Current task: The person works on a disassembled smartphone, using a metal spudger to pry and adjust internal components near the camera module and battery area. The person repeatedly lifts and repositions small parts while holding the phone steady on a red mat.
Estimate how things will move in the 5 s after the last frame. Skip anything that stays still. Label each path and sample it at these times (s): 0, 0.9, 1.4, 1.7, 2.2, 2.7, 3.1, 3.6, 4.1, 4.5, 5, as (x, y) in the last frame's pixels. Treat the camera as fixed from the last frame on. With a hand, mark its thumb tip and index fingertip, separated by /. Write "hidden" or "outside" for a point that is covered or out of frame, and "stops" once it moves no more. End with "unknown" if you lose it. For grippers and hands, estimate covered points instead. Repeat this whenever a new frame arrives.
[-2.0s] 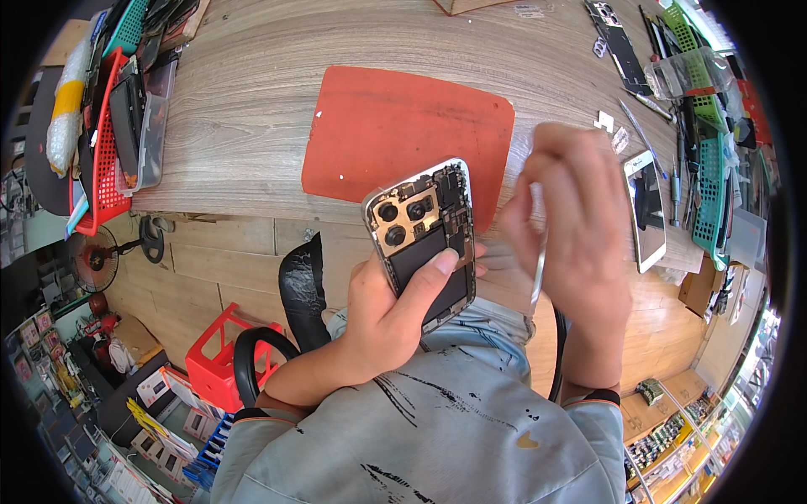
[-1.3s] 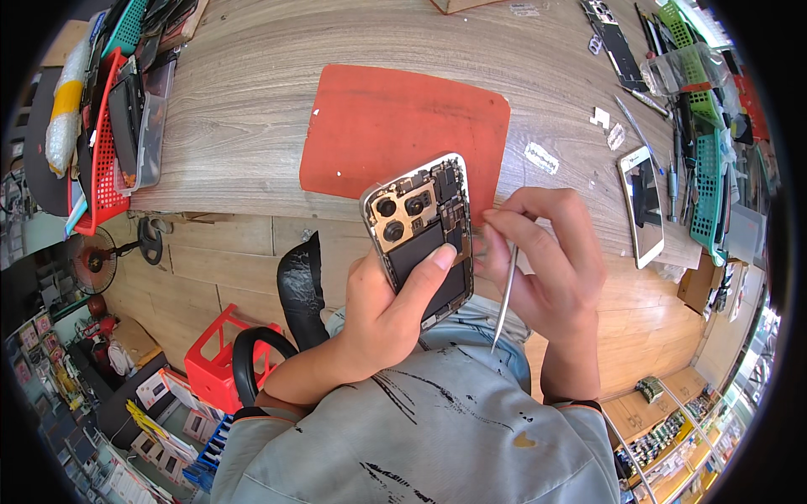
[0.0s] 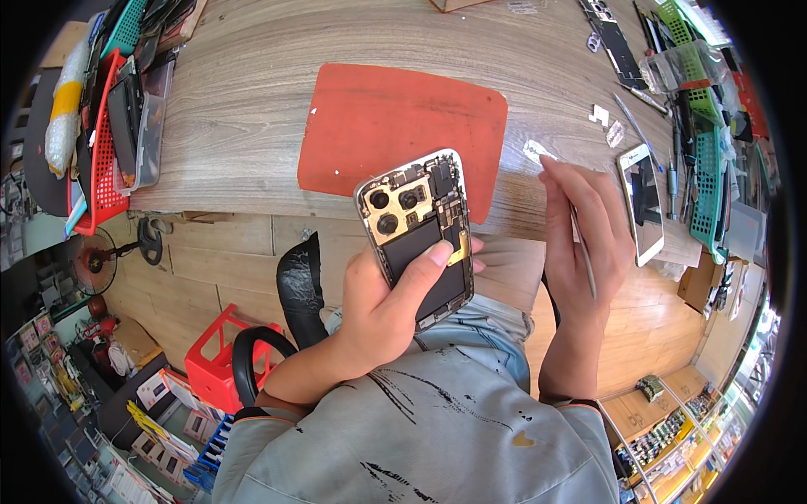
metal spudger: (581, 242) (488, 308) (490, 312) (490, 313) (488, 311) (496, 294) (481, 305) (482, 303) (504, 288) (484, 304) (483, 297)
right hand: (546, 186)/(551, 165) (468, 292)/(466, 272) (469, 287)/(467, 265) (470, 282)/(467, 262) (470, 276)/(468, 260) (480, 273)/(481, 253) (468, 286)/(465, 266) (466, 279)/(466, 261) (484, 260)/(486, 250) (469, 281)/(468, 265) (469, 272)/(467, 255)

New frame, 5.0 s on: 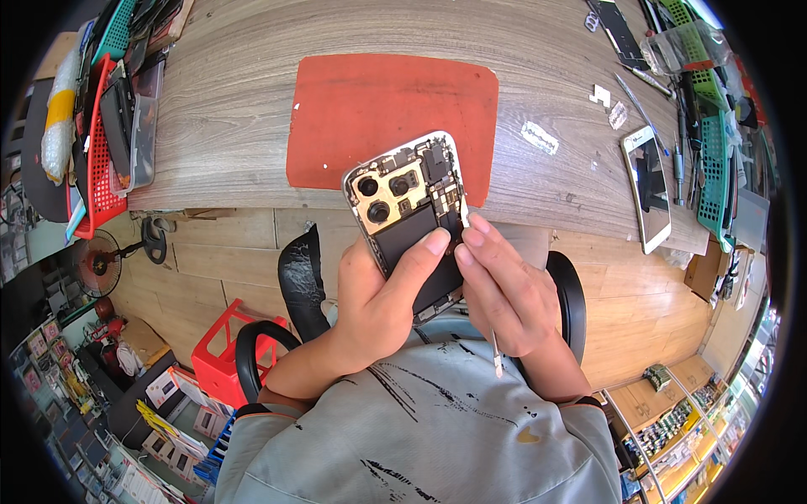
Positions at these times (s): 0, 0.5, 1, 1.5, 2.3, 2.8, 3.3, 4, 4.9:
metal spudger: (483, 287) (524, 297) (501, 290) (509, 291) (488, 285) (485, 282) (485, 280) (492, 268) (511, 255)
right hand: (469, 261)/(466, 244) (489, 248)/(494, 230) (477, 252)/(473, 235) (479, 251)/(476, 232) (468, 245)/(464, 230) (463, 242)/(461, 230) (463, 239)/(460, 229) (467, 230)/(465, 217) (466, 195)/(480, 176)

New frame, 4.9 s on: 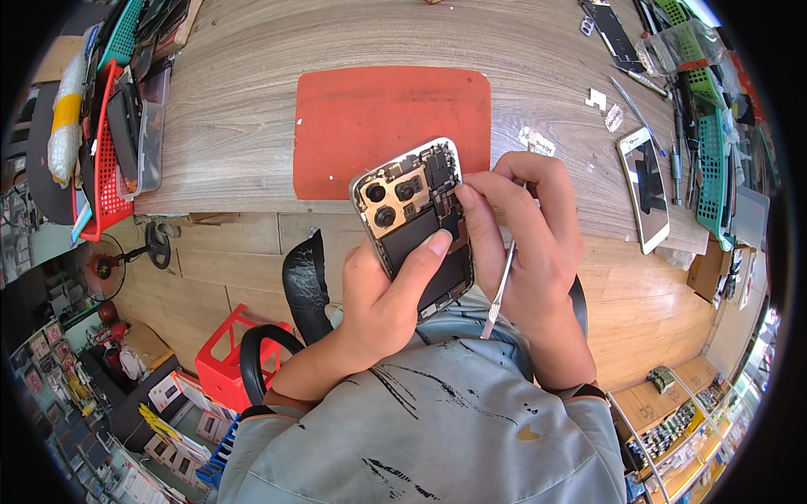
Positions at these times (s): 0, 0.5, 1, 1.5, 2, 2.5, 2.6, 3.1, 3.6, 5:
metal spudger: (509, 256) (517, 234) (544, 225) (520, 276) (504, 286) (505, 283) (505, 283) (493, 278) (487, 276) (495, 270)
right hand: (465, 199)/(478, 180) (494, 166)/(504, 154) (515, 173)/(525, 143) (479, 259)/(489, 235) (475, 252)/(477, 231) (479, 255)/(475, 231) (481, 256)/(474, 231) (474, 254)/(470, 230) (468, 252)/(466, 228) (478, 259)/(464, 237)

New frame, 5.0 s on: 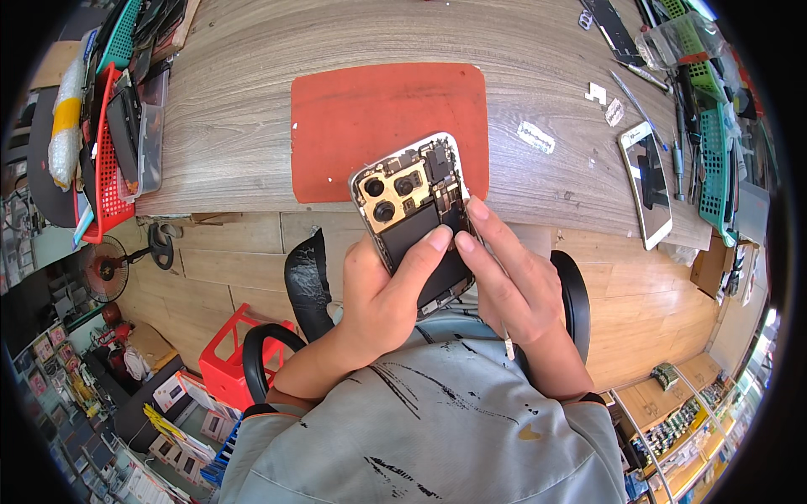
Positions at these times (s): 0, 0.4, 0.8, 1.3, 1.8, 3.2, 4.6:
disassembled smartphone: (414, 220) (414, 217) (414, 214) (414, 213) (421, 218) (423, 215) (447, 191)
metal spudger: (496, 261) (495, 254) (496, 254) (495, 251) (500, 249) (503, 229) (545, 210)
right hand: (479, 250)/(465, 227) (476, 246)/(464, 220) (475, 243)/(464, 218) (474, 242)/(463, 216) (482, 228)/(473, 203) (490, 172)/(496, 158) (510, 168)/(519, 152)

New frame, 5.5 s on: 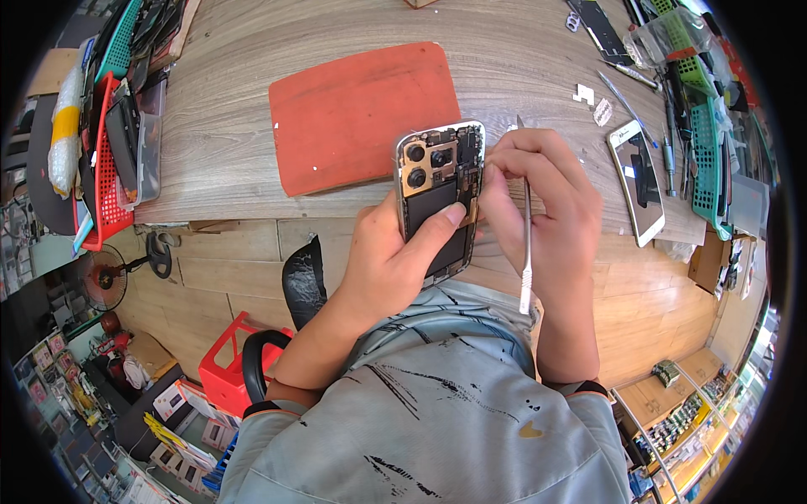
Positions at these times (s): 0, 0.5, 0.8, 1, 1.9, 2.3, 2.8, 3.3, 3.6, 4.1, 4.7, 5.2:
disassembled smartphone: (439, 202) (450, 207) (447, 211) (435, 212) (411, 211) stops
metal spudger: (527, 217) (527, 225) (526, 227) (531, 235) (547, 257) (498, 269) (498, 270) (497, 269) (487, 268) (489, 256) (487, 267) (491, 264)
left hand: (453, 210)/(462, 191) (461, 220)/(462, 204) (459, 225)/(459, 209) (451, 225)/(455, 207) (427, 207)/(449, 195) (428, 208)/(440, 192) stops
right hand: (489, 174)/(501, 166) (494, 182)/(505, 173) (493, 188)/(506, 179) (504, 186)/(519, 174) (509, 225)/(517, 194) (465, 236)/(478, 206) (462, 230)/(473, 198) (462, 225)/(472, 194) (464, 222)/(470, 195) (465, 212)/(478, 184) (459, 228)/(470, 203) (459, 227)/(470, 200)

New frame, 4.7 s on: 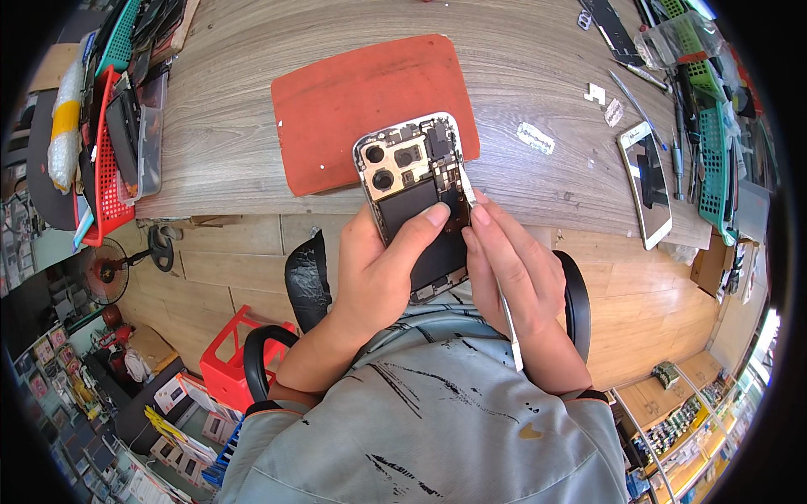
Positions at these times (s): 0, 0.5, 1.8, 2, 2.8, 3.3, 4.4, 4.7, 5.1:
metal spudger: (494, 267) (499, 265) (506, 258) (504, 257) (504, 267) (510, 265) stops

